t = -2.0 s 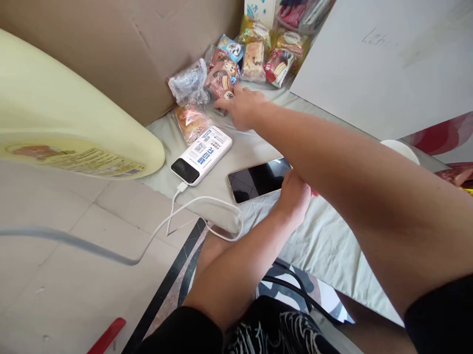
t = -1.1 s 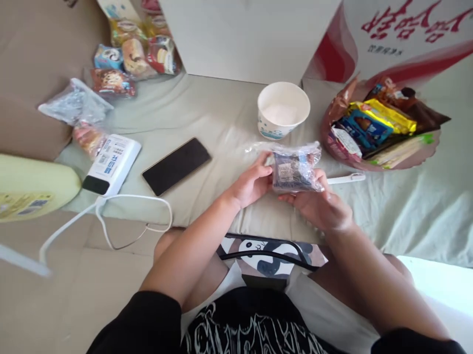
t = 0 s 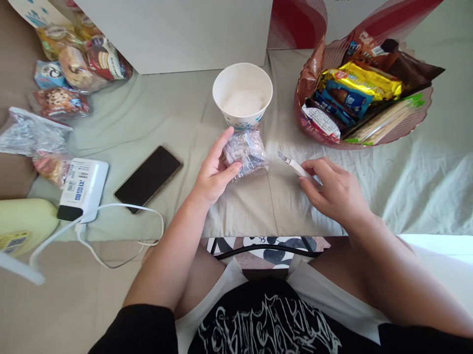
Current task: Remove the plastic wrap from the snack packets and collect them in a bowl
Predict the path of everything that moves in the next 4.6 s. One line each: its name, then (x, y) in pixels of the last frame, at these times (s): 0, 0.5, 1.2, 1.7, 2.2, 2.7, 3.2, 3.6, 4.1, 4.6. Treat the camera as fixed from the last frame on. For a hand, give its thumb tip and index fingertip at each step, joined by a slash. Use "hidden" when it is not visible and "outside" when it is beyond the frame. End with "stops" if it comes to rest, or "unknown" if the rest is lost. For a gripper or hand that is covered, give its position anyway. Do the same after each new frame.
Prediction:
blue and brown snack packets: (245, 152) (264, 156) (229, 138) (261, 180) (257, 182) (267, 174) (267, 174) (267, 174) (267, 174) (261, 181)
clear plastic wrap: (245, 152) (264, 158) (229, 138) (259, 181) (250, 173) (241, 162) (259, 171) (253, 191) (265, 182) (266, 188)
small white knife: (299, 169) (276, 170) (273, 175) (298, 161) (310, 166) stops
left hand: (244, 166)/(234, 130) (265, 180)/(252, 147) (221, 147)/(206, 125) (232, 163)/(236, 157) (232, 157)/(227, 162) (232, 174)/(224, 143) (219, 181)/(220, 184) (222, 179)/(216, 164) (226, 159)/(222, 162) (248, 168)/(230, 171)
right hand: (303, 176)/(301, 172) (281, 183)/(275, 178) (279, 185)/(279, 196) (304, 165)/(301, 157) (295, 182)/(283, 183) (298, 180)/(299, 157) (300, 201)/(290, 205) (297, 186)/(300, 192) (288, 182)/(283, 165) (274, 188)/(267, 175)

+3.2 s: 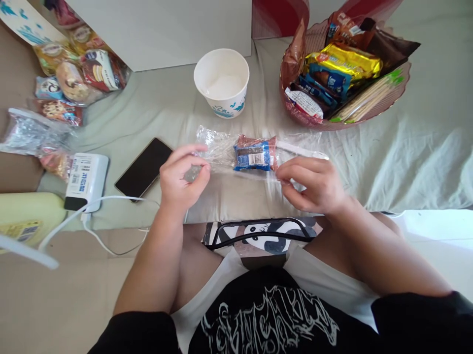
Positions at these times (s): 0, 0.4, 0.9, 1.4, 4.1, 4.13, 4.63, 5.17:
blue and brown snack packets: (254, 155) (254, 155) (254, 155) (249, 165) (335, 68) (336, 68) (335, 63) (339, 77)
clear plastic wrap: (244, 152) (243, 175) (253, 165) (253, 170) (246, 171) stops
left hand: (208, 165)/(210, 169) (213, 166)/(206, 152) (217, 147)/(213, 151) (234, 151)/(220, 157) (215, 128)/(215, 155) stops
right hand: (284, 180)/(275, 184) (285, 168)/(290, 176) (274, 163)/(268, 148) (262, 171)/(255, 160) (351, 81)/(372, 42) (351, 81)/(372, 41) (328, 83)/(333, 75) (350, 79)/(375, 50)

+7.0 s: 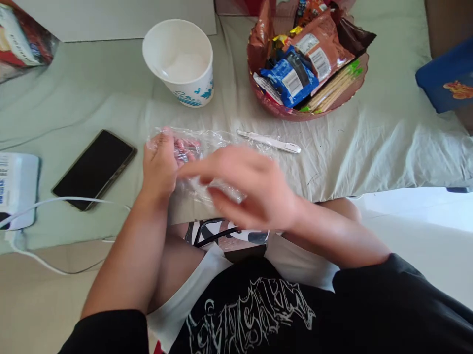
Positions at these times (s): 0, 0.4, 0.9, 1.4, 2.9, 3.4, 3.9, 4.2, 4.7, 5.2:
clear plastic wrap: (207, 157) (215, 177) (216, 174) (205, 166) (218, 150) (217, 155) (219, 157) (224, 152) (232, 178) (215, 195)
left hand: (166, 111)/(180, 150) (153, 116)/(170, 153) (169, 140)/(165, 151) (145, 117)/(146, 135) (141, 137)/(110, 95) (145, 136)/(139, 125) (117, 138)/(96, 111) (133, 133)/(111, 104) (181, 152)/(176, 130) (181, 166)/(195, 151)
right hand: (211, 182)/(189, 168) (241, 167)/(240, 141) (264, 128)/(265, 147) (256, 144)/(258, 128) (282, 124)/(298, 97) (287, 132)/(286, 124) (325, 135)/(328, 122) (294, 131)/(319, 107) (263, 154)/(261, 124) (236, 196)/(247, 193)

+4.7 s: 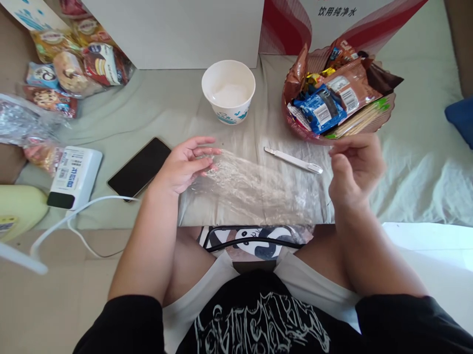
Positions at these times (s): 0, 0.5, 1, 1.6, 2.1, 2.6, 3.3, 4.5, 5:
clear plastic wrap: (259, 189) (247, 202) (259, 164) (260, 191) (259, 196) (256, 172) (256, 181) (265, 158) (260, 169)
left hand: (217, 161)/(214, 141) (222, 174)/(232, 162) (259, 181)/(258, 173) (250, 189)/(257, 174) (246, 163)/(238, 170) (240, 163)/(232, 143) (246, 173)/(250, 169) (230, 156)/(220, 147) (257, 169)/(261, 167)
right hand: (291, 170)/(291, 144) (267, 205)/(274, 204) (270, 158)/(280, 162) (279, 194)/(272, 193) (283, 167)/(291, 173) (268, 169)/(279, 147) (263, 173)/(268, 174) (274, 162)/(282, 167) (260, 172)/(258, 174)

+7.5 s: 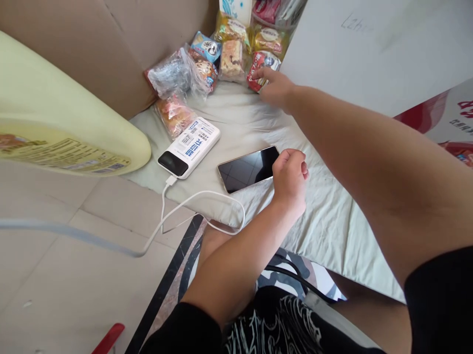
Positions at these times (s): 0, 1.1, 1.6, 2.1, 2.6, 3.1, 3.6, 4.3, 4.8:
small white knife: (395, 223) (395, 223) (395, 223) (385, 213) (382, 215) (386, 214) (381, 209) stops
red and white snack packet bundle: hidden (386, 239) (373, 203) (370, 201) (366, 198) (356, 171) (372, 207) (374, 222) (373, 219)
clear plastic wrap: hidden (376, 238) (357, 200) (358, 199) (358, 197) (337, 164) (364, 202) (354, 207) (360, 207)
left hand: (303, 157)/(299, 165) (393, 209)/(382, 232) (384, 209)/(358, 186) unknown

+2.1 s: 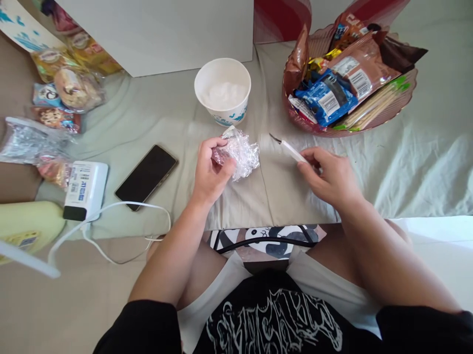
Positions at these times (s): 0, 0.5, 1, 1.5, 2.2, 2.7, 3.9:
small white knife: (293, 152) (272, 163) (286, 155) (286, 150) stops
red and white snack packet bundle: (250, 156) (246, 155) (213, 138) (253, 162) (262, 175) (264, 172) (260, 171)
clear plastic wrap: (252, 156) (248, 156) (213, 135) (254, 157) (243, 169) (247, 167) (252, 200)
right hand: (298, 164)/(295, 161) (281, 174)/(271, 181) (292, 166)/(283, 164) (290, 163)/(283, 149) (299, 168)/(290, 172) (298, 168)/(298, 149) (280, 183)/(269, 166)

